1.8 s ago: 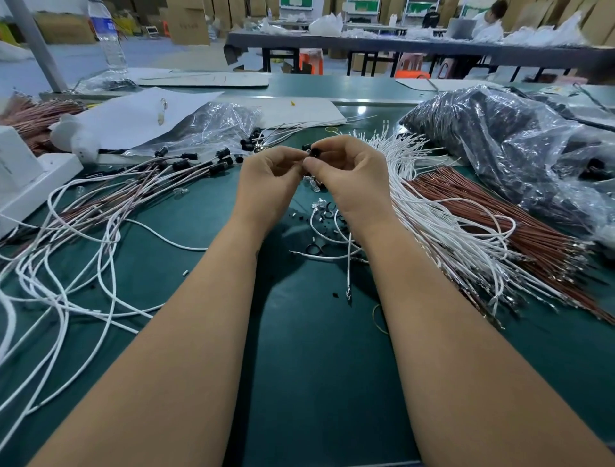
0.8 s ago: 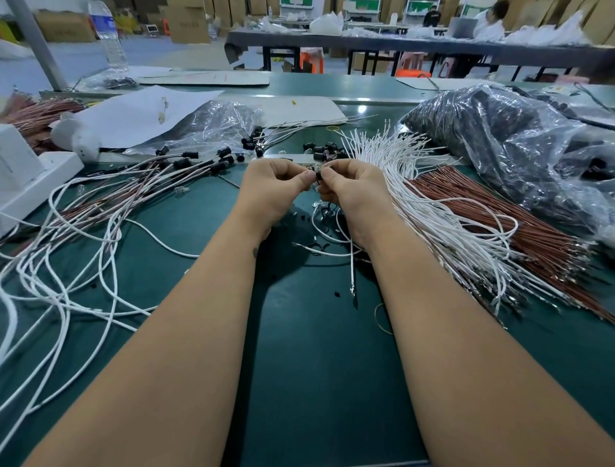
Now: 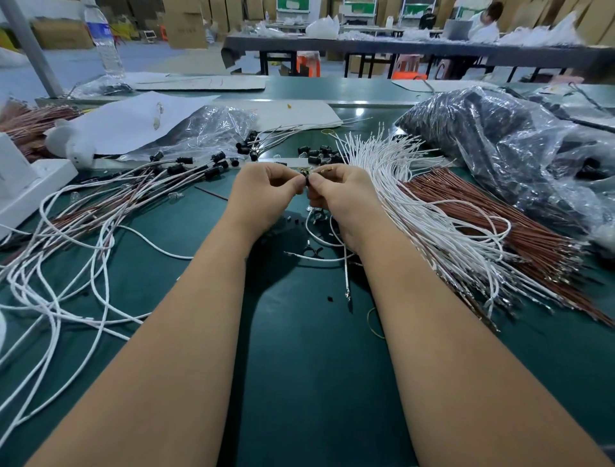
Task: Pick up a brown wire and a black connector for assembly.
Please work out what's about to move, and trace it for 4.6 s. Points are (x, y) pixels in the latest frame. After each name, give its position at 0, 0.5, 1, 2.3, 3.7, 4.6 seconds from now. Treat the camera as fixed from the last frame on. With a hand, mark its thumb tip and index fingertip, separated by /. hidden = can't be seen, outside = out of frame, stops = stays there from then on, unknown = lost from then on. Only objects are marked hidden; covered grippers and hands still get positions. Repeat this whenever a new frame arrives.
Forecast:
black cylindrical connector: (307, 178) (312, 174) (314, 176) (310, 167) (298, 156) (307, 172)
brown wire: (213, 195) (210, 196) (207, 201) (204, 207) hidden hidden
left hand: (302, 179)/(302, 184) (298, 174)/(299, 179) (305, 177)/(305, 177) (306, 172)/(300, 174) (296, 159)/(298, 156) (294, 173)/(303, 179)
right hand: (313, 177)/(311, 178) (326, 165)/(325, 170) (329, 169)/(323, 165) (309, 170)/(317, 173) (325, 202)/(313, 200) (327, 159)/(324, 162)

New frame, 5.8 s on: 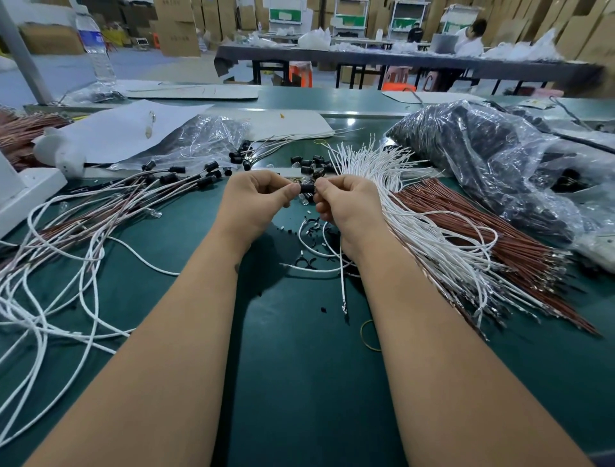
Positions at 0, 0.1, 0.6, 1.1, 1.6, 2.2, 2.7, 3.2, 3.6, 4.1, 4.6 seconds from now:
black cylindrical connector: (307, 189) (309, 189) (305, 186) (306, 180) (300, 177) (307, 186) (306, 186) (304, 187) (306, 188) (306, 185) (268, 149)
left hand: (301, 186)/(297, 190) (301, 186)/(298, 190) (298, 182)/(296, 188) (297, 178)/(296, 186) (288, 178)/(292, 183) (297, 186)/(300, 189) (298, 186)/(297, 190) (296, 182)/(295, 190) (298, 185)/(298, 187) (300, 181)/(298, 190) (270, 154)/(270, 147)
right hand: (317, 182)/(317, 187) (318, 181)/(318, 186) (315, 183)/(315, 188) (316, 170)/(313, 173) (325, 169)/(319, 169) (318, 175)/(318, 182) (318, 177)/(320, 183) (317, 180)/(317, 185) (315, 182)/(319, 188) (313, 177)/(318, 179) (302, 197)/(297, 195)

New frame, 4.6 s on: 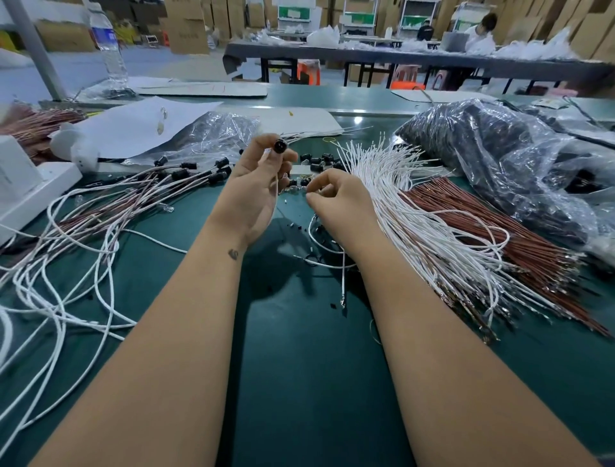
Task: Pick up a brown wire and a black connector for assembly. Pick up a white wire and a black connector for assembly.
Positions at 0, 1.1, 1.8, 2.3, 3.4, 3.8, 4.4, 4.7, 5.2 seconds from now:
black cylindrical connector: (280, 146) (301, 167) (312, 181) (313, 182) (315, 186) (315, 185) (256, 133) (258, 133) (303, 173)
white wire: (276, 197) (262, 235) hidden hidden hidden hidden (258, 209) (265, 179) hidden
left hand: (281, 152)/(282, 145) (288, 173)/(295, 177) (302, 178)/(305, 184) (304, 179)/(305, 186) (307, 182)/(307, 186) (308, 182)/(307, 187) (254, 144)/(258, 134) (261, 141)/(262, 131) (292, 174)/(297, 187)
right hand: (312, 195)/(306, 193) (334, 166)/(329, 167) (329, 170)/(331, 175) (326, 175)/(328, 179) (324, 180)/(328, 185) (324, 178)/(327, 182) (312, 181)/(304, 183) (319, 188)/(307, 192) (324, 177)/(326, 177)

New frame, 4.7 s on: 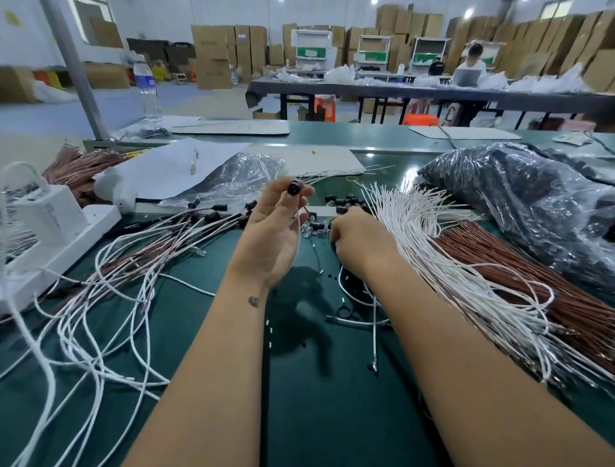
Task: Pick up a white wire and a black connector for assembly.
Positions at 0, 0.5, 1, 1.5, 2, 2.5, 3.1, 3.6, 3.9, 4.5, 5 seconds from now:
black cylindrical connector: (294, 188) (333, 222) (343, 231) (340, 231) (342, 231) (343, 236) (343, 235) (346, 230) (338, 226) (349, 231) (349, 239)
brown wire: hidden hidden hidden hidden hidden hidden hidden hidden hidden (324, 233) (291, 236)
left hand: (296, 194)/(299, 187) (322, 222)/(328, 236) (332, 226)/(334, 236) (329, 226)/(332, 236) (331, 227)/(334, 237) (333, 231)/(334, 238) (333, 230)/(334, 237) (337, 225)/(343, 229) (331, 223)/(338, 232) (341, 236)/(343, 228) (341, 243)/(342, 246)
right hand: (347, 234)/(334, 237) (353, 226)/(356, 227) (364, 221)/(359, 223) (359, 223)/(356, 225) (357, 224)/(354, 225) (354, 232)/(352, 236) (353, 230)/(353, 235) (350, 227)/(350, 227) (364, 217)/(362, 218) (357, 224)/(357, 230) (357, 225)/(360, 235)

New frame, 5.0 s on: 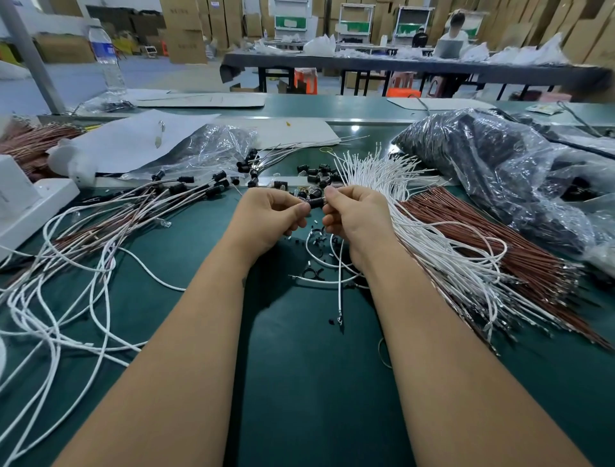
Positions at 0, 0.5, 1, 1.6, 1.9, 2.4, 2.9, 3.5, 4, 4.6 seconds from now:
black cylindrical connector: (316, 203) (314, 202) (312, 201) (312, 203) (312, 197) (313, 180) (312, 187) (317, 181) (313, 180) (375, 161)
brown wire: (257, 202) (222, 205) (226, 202) (225, 206) (225, 210) (226, 209) (229, 213) (229, 215) (228, 211) hidden
left hand: (309, 207)/(309, 211) (306, 206)/(303, 213) (304, 202)/(302, 213) (306, 204)/(305, 212) (304, 200)/(307, 209) (308, 189)/(309, 200) (311, 189)/(311, 202) (309, 190)/(314, 197) (309, 185)/(313, 193) (258, 174)/(266, 187)
right hand: (324, 189)/(326, 198) (325, 192)/(327, 198) (322, 194)/(323, 200) (319, 194)/(323, 203) (329, 181)/(317, 194) (310, 185)/(316, 184) (314, 181)/(322, 185) (329, 183)/(323, 181) (318, 179)/(319, 173) (384, 165)/(384, 160)

